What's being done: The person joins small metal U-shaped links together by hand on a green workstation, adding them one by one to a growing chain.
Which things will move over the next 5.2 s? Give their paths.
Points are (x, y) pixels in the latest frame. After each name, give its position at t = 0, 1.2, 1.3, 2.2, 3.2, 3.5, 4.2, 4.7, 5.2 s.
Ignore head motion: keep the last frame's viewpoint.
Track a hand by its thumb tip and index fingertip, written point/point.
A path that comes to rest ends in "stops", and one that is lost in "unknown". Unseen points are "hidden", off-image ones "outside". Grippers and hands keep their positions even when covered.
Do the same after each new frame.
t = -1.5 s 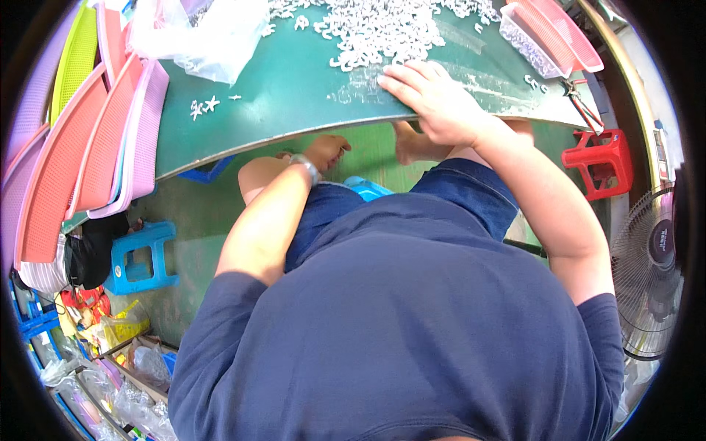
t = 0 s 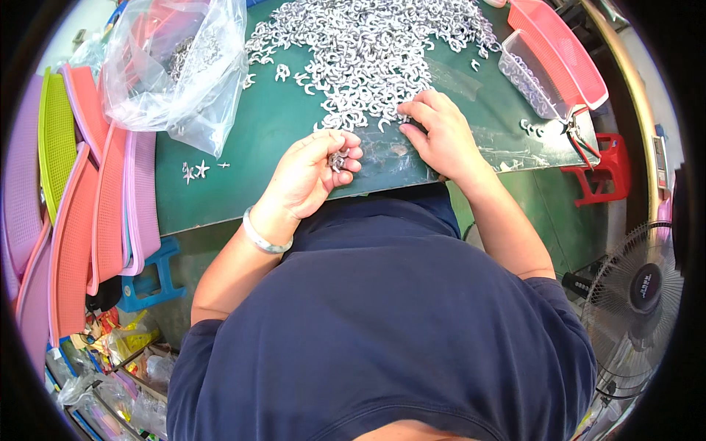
bunch of small metal U-shaped links: (338, 160) (349, 161) (350, 162) (351, 144) (359, 160) (370, 159) (375, 153) (371, 152) (373, 146)
left hand: (339, 132)/(350, 144) (361, 139)/(371, 136) (360, 141)/(371, 138) (378, 136)/(379, 136) (371, 138)/(380, 135) (383, 131)/(395, 129) (383, 133)/(388, 128) (378, 120)/(387, 131) (377, 124)/(387, 128)

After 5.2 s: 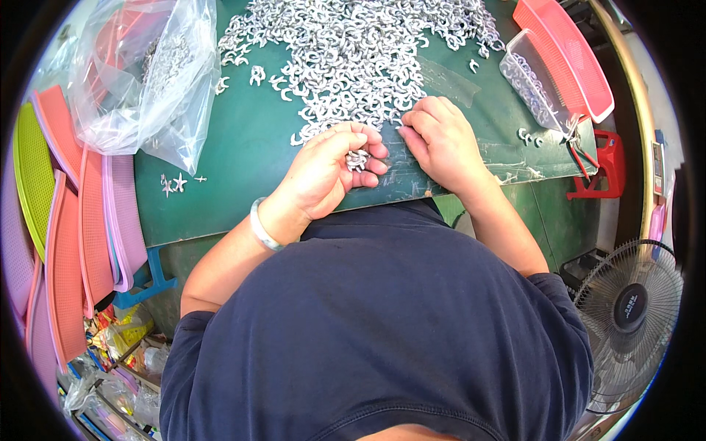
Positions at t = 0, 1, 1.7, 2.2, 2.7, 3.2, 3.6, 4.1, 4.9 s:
left hand: (361, 135)/(373, 140) (364, 129)/(374, 136) (361, 139)/(365, 135) (363, 137)/(371, 132) (362, 133)/(370, 135) (373, 132)/(380, 131) (363, 137)/(367, 133) (360, 140)/(371, 130) (372, 125)/(378, 136)
right hand: (405, 134)/(409, 124) (398, 130)/(395, 118) (401, 133)/(396, 117) (401, 133)/(400, 125) (408, 132)/(406, 120) (396, 135)/(395, 129) (416, 128)/(405, 116) stops

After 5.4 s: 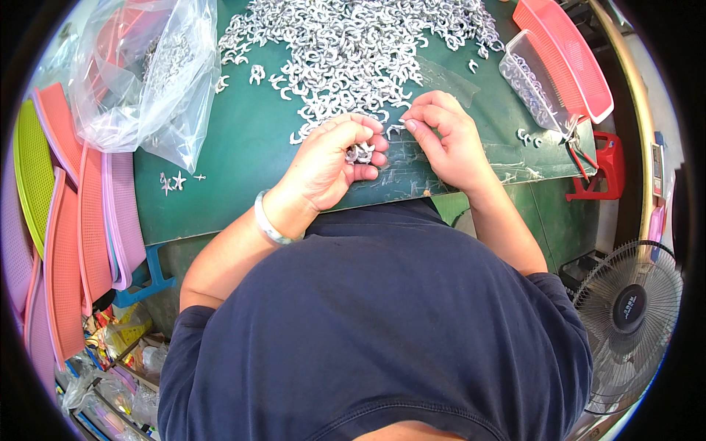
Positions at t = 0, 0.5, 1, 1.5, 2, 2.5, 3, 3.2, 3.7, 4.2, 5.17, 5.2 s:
bunch of small metal U-shaped links: (360, 153) (364, 158) (350, 154) (350, 160) (364, 166) (357, 168) (349, 170) (346, 172) (349, 173) (333, 159) (358, 163) (357, 162)
small metal U-shaped link: hidden hidden (394, 137) (398, 134) (391, 134) (382, 135) (375, 141) (370, 144) (372, 147) (549, 70) hidden hidden
left hand: (368, 126)/(377, 128) (371, 124)/(381, 134) (352, 137)/(352, 137) (360, 133)/(372, 133) (379, 136)/(390, 136) unknown
right hand: (409, 126)/(408, 120) (402, 126)/(402, 118) (399, 137)/(398, 129) (404, 141)/(403, 133) (401, 135)/(396, 133) (390, 139)/(384, 129) (383, 143)/(379, 129) (379, 147)/(377, 134) (379, 154)/(373, 145) (552, 78)/(554, 68) (390, 142)/(393, 112) (391, 141)/(395, 110)

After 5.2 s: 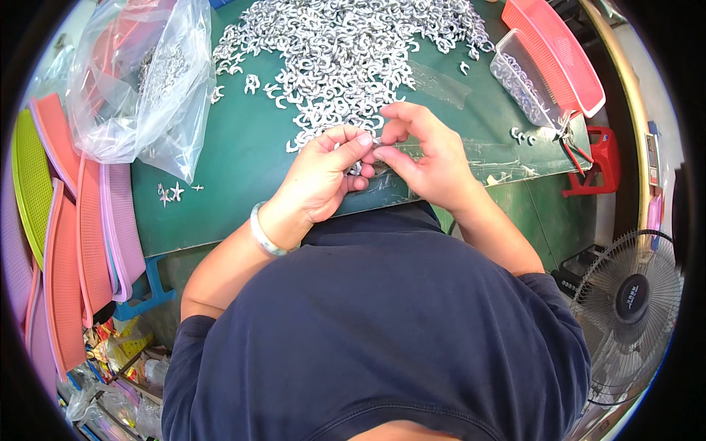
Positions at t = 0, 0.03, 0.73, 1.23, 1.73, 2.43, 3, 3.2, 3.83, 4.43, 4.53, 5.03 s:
bunch of small metal U-shaped links: (354, 169) (353, 168) (359, 162) (351, 161) (346, 162) (345, 163) (337, 159) (332, 162) (333, 163) (342, 168) (340, 168) (330, 167)
left hand: (364, 135)/(370, 141) (362, 135)/(367, 141) (363, 131)/(376, 132) (356, 132)/(362, 136) (343, 136)/(349, 146) (336, 141)/(355, 147) (341, 138)/(344, 138) (332, 141)/(337, 137) (336, 138)/(340, 139) (348, 137)/(353, 141) (346, 137)/(350, 142) (331, 136)/(344, 137)
right hand: (385, 146)/(387, 116) (386, 146)/(389, 114) (387, 139)/(390, 116) (404, 125)/(402, 113) (406, 131)/(402, 120) (392, 130)/(390, 130) (387, 134)/(383, 129) (383, 139)/(383, 132) (375, 135)/(375, 125) (373, 139)/(369, 135) (377, 136)/(371, 131) (379, 153)/(376, 143)

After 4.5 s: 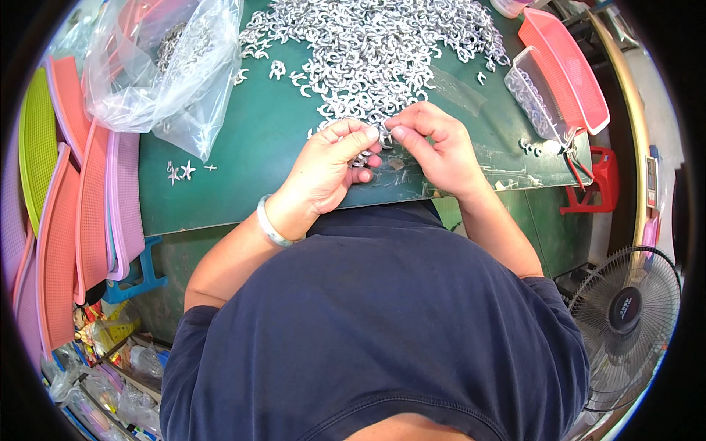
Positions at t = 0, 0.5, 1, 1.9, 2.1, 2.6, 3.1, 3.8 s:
bunch of small metal U-shaped links: (360, 160) (350, 158) (353, 157) (350, 169) (295, 121) hidden hidden hidden
left hand: (368, 130)/(371, 136) (354, 128)/(366, 130) (354, 125)/(371, 132) (360, 137)/(368, 142) (293, 83)/(301, 93) (171, 21)/(166, 11) (334, 134)/(337, 121) (343, 139)/(344, 135)
right hand: (397, 133)/(393, 127) (396, 149)/(395, 140) (379, 148)/(379, 144) (379, 144)/(371, 137) (406, 114)/(396, 105) (390, 115)/(384, 102) (383, 124)/(382, 116) (379, 135)/(377, 122)

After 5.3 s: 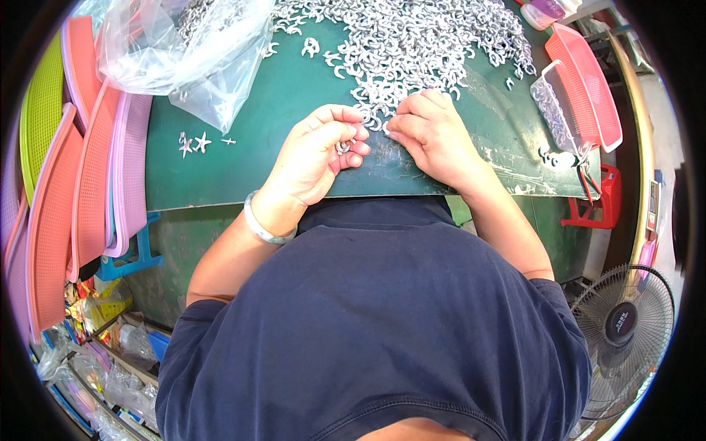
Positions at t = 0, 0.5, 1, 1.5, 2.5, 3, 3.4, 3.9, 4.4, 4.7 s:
left hand: (353, 128)/(359, 117) (372, 128)/(372, 131) (379, 161)/(369, 145) (364, 138)/(360, 140) (339, 134)/(345, 123) (346, 115)/(350, 126) (333, 123)/(339, 123) (357, 120)/(362, 123) (354, 118)/(356, 125) (351, 125)/(357, 121)
right hand: (396, 136)/(395, 129) (402, 122)/(402, 118) (395, 126)/(399, 118) (399, 127)/(400, 120) (385, 127)/(389, 123) (388, 123)/(382, 109) (396, 130)/(397, 120) (388, 129)/(387, 124) (395, 120)/(395, 112) (392, 117)/(393, 108)

